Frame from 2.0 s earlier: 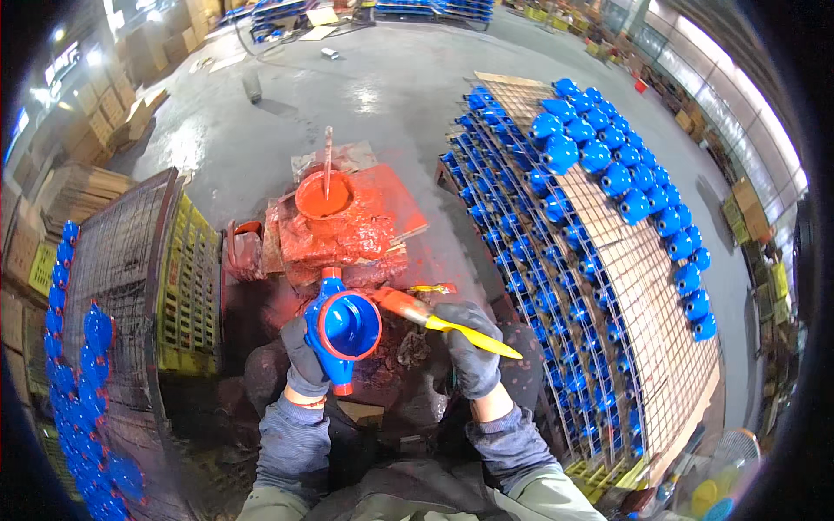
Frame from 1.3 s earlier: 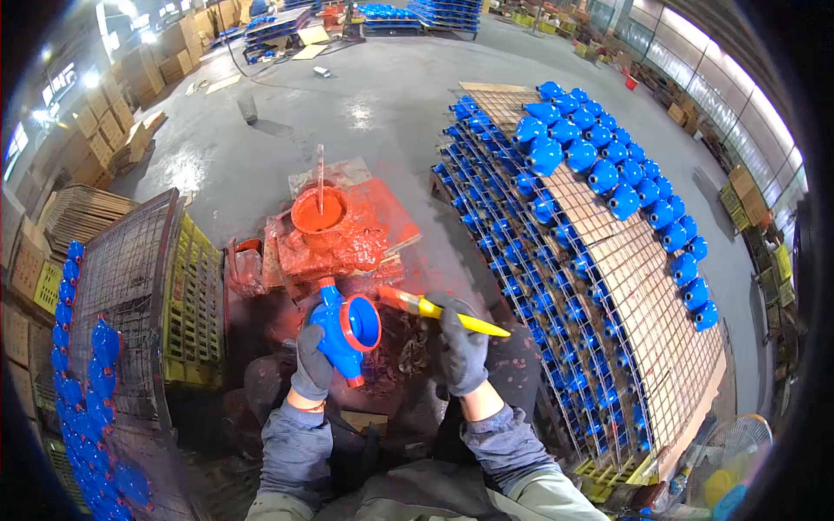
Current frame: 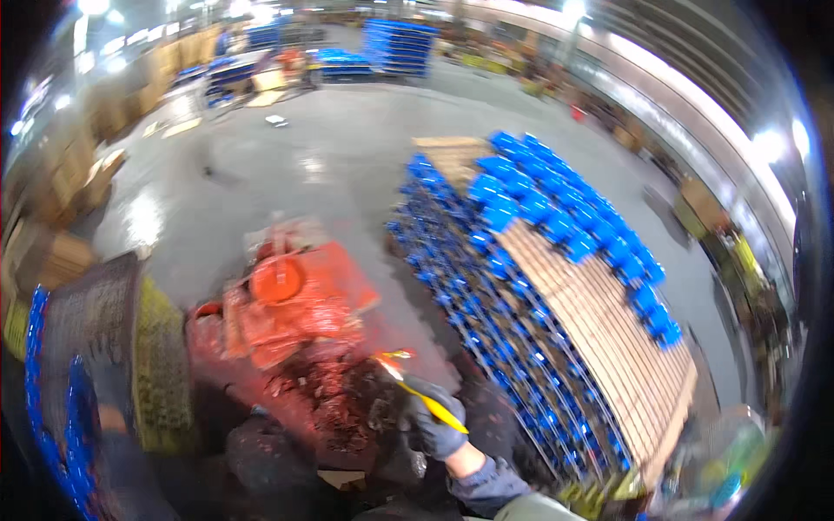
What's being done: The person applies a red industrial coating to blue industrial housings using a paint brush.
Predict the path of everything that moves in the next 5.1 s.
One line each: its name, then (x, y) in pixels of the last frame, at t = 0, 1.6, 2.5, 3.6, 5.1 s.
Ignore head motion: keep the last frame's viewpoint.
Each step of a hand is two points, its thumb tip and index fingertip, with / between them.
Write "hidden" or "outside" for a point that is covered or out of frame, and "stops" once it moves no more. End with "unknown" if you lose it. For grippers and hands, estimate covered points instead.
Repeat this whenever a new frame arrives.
yellow-handled paint brush: (420, 395) (672, 391) (510, 374) (331, 272) (383, 340)
blue metal housing: (669, 335) (668, 366) (330, 409) (158, 341) (276, 329)
left hand: (122, 363)/(109, 338) (295, 432)/(287, 421) (263, 336)/(345, 332) (150, 369)/(174, 322) (333, 384)/(267, 337)
right hand: (411, 403)/(404, 379) (670, 377)/(673, 379) (490, 407)/(485, 366) (336, 266)/(336, 264) (387, 342)/(394, 329)

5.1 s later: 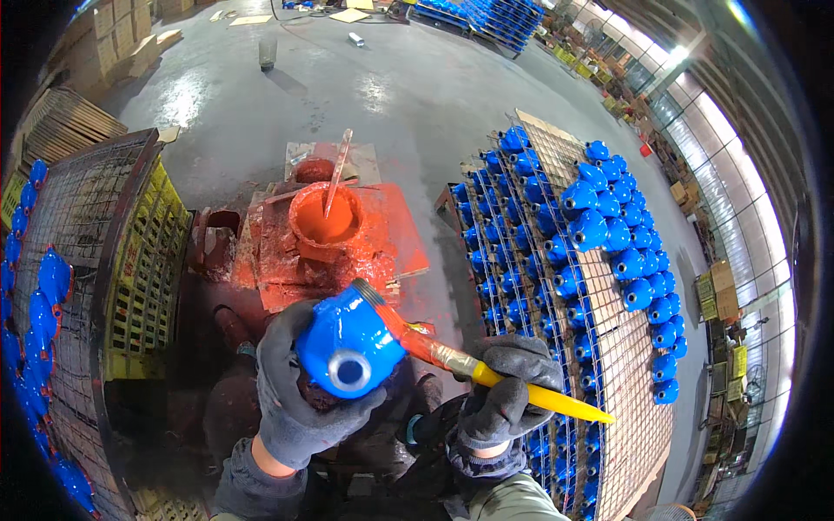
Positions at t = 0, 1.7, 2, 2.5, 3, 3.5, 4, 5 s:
yellow-handled paint brush: (490, 376) (482, 326) (478, 307) (456, 306) (459, 307) (407, 281) (451, 290) (400, 292)
blue metal housing: (349, 344) (387, 443) (393, 439) (366, 339) (367, 345) (342, 335) (370, 339) (354, 368)
left hand: (377, 393)/(305, 319) (381, 409)/(416, 429) (358, 396)/(419, 410) (387, 367)/(350, 301) (383, 357)/(347, 305) (306, 324)/(375, 311) (381, 346)/(355, 308) (347, 348)/(383, 320)
right hand: (507, 390)/(501, 359) (507, 323)/(480, 308) (507, 303)/(478, 287) (446, 296)/(449, 289) (455, 297)/(455, 294) (432, 283)/(407, 279) (472, 282)/(442, 272) (429, 286)/(405, 287)

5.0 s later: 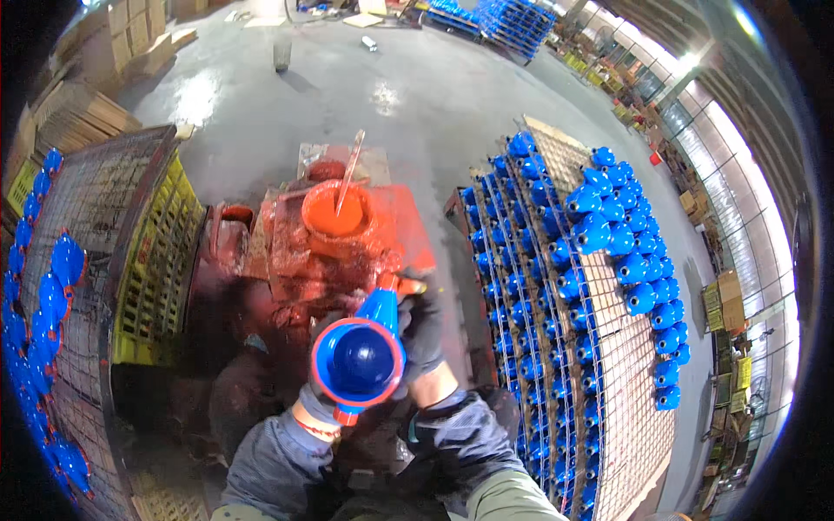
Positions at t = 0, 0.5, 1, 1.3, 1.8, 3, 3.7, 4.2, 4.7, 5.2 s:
yellow-handled paint brush: (408, 285) (460, 292) (395, 406) (468, 426) (505, 452) (502, 485) (568, 450) (581, 453) (654, 417) (657, 423)
blue metal housing: (361, 354) (379, 340) (334, 311) (333, 355) (399, 446) (377, 480) (188, 436) (64, 256) (92, 250) (92, 250)
left hand: (356, 334)/(390, 310) (315, 298)/(398, 299) (307, 289)/(363, 277) (328, 326)/(343, 286) (383, 448)/(391, 462) (369, 479)/(396, 505) (207, 412)/(180, 346) (83, 243)/(70, 222) (268, 425)/(270, 399) (286, 425)/(288, 403)
right hand: (436, 281)/(413, 281) (474, 294)/(442, 284) (394, 416)/(401, 407) (469, 434)/(471, 420) (510, 443)/(503, 444) (506, 478)/(503, 483) (574, 451)/(583, 434) (576, 449)/(586, 437) (650, 408)/(660, 406) (661, 406)/(660, 413)

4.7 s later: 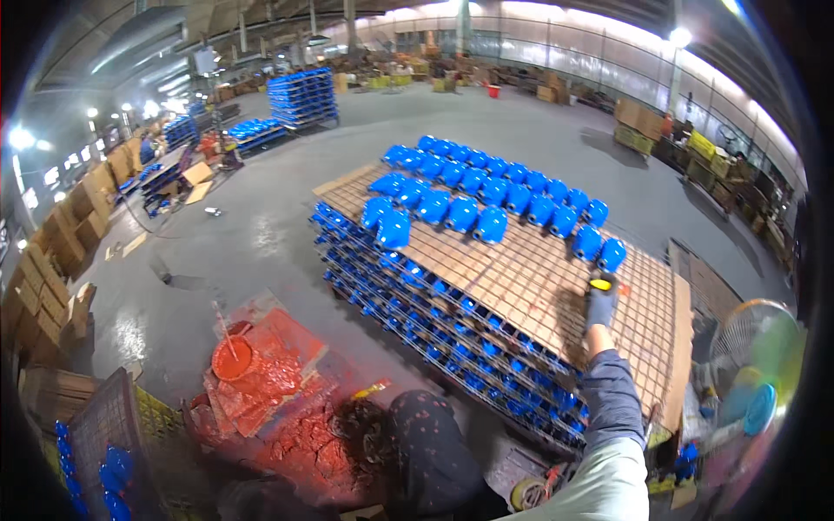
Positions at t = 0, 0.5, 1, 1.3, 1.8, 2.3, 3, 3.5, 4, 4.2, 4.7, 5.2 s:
yellow-handled paint brush: (603, 285) (625, 281) (623, 297) (575, 289) (409, 418) (282, 370) (262, 343) (259, 352) (260, 386) stops
blue metal housing: (611, 255) (611, 253) (603, 282) (576, 338) (274, 457) (161, 435) (140, 428) (166, 417) (201, 404) (200, 401) (199, 400) (193, 402)
left hand: (262, 506)/(251, 488) (284, 506)/(271, 489) (286, 501)/(275, 488) (342, 478)/(341, 464) (235, 432)/(282, 405) (156, 443)/(158, 412) (148, 455)/(155, 419) (218, 437)/(184, 422) (269, 443)/(214, 413) (269, 440)/(213, 410) (266, 434)/(213, 408) (206, 420)/(236, 396)
right hand: (592, 283)/(600, 273) (611, 268)/(621, 271) (611, 287)/(616, 287) (563, 312)/(567, 292) (394, 463)/(385, 450) (282, 373)/(276, 362) (261, 339)/(262, 337) (269, 338)/(259, 339) (263, 379)/(264, 383) (260, 378)/(263, 383) (258, 391)/(274, 379) (254, 387)/(266, 381)

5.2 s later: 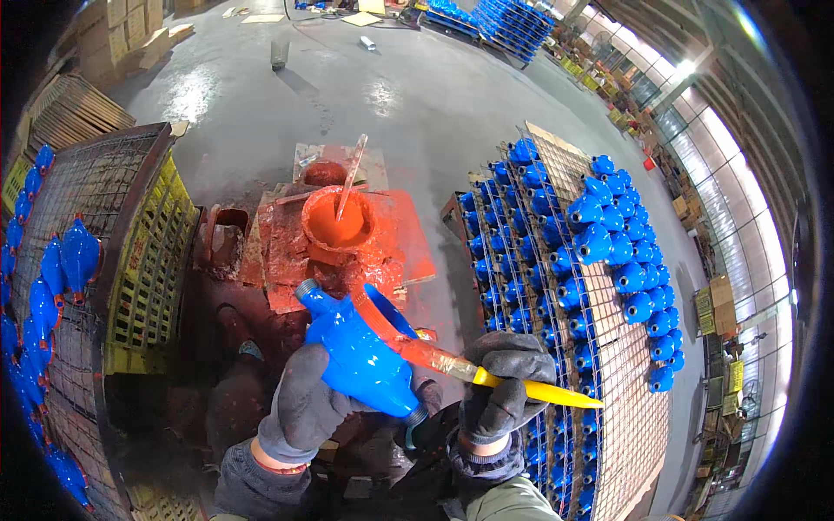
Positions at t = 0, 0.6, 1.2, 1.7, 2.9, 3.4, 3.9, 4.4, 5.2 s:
yellow-handled paint brush: (485, 376) (483, 342) (480, 325) (493, 301) (420, 292) (478, 293) (448, 316) (462, 300) (469, 321)
blue metal housing: (362, 349) (352, 368) (385, 431) (382, 350) (350, 347) (375, 350) (381, 347) (377, 370) (378, 330)
left hand: (318, 350)/(362, 309) (267, 333)/(385, 343) (372, 402)/(430, 416) (382, 353)/(363, 318) (320, 327)/(379, 319) (364, 329)/(372, 313) (392, 369)/(373, 319) (348, 336)/(380, 322) (315, 311)/(389, 295)
right hand: (511, 388)/(491, 363) (517, 339)/(484, 327) (504, 321)/(476, 300) (528, 298)/(498, 280) (444, 293)/(420, 282) (513, 292)/(479, 280) (428, 307)/(434, 305) (484, 290)/(459, 287) (486, 322)/(458, 315)

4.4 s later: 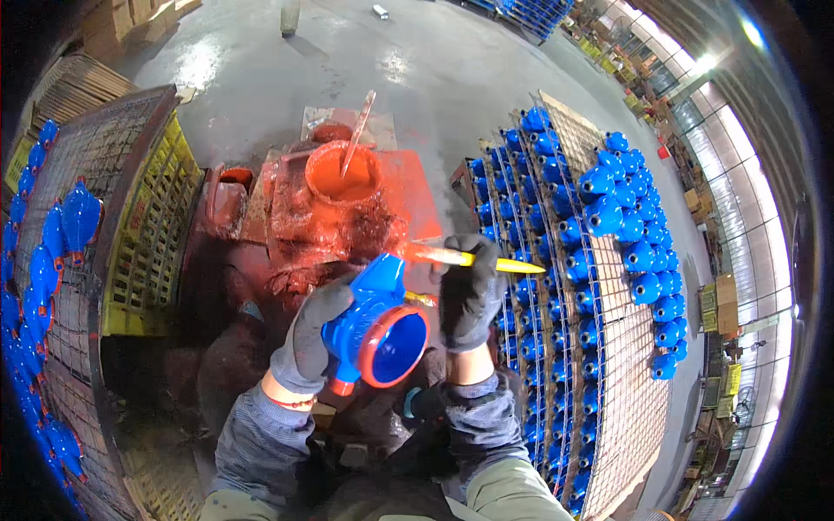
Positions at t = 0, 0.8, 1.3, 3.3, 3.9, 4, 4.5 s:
yellow-handled paint brush: (467, 259) (473, 286) (506, 402) (456, 360) (455, 365) (452, 366) (451, 371)
blue metal housing: (374, 328) (372, 288) (361, 309) (381, 339) (131, 439) (92, 422) (72, 416)
left hand: (344, 289)/(380, 279) (310, 262)/(390, 250) (380, 342)/(327, 269) (386, 353)/(372, 305) (149, 471)/(93, 408) (118, 449)/(62, 408) (86, 414)/(54, 405)
right hand: (491, 249)/(464, 245) (491, 287)/(463, 279) (525, 413)/(503, 382) (458, 358)/(462, 347) (463, 365)/(454, 352) (462, 367)/(452, 353) (460, 368)/(459, 349)

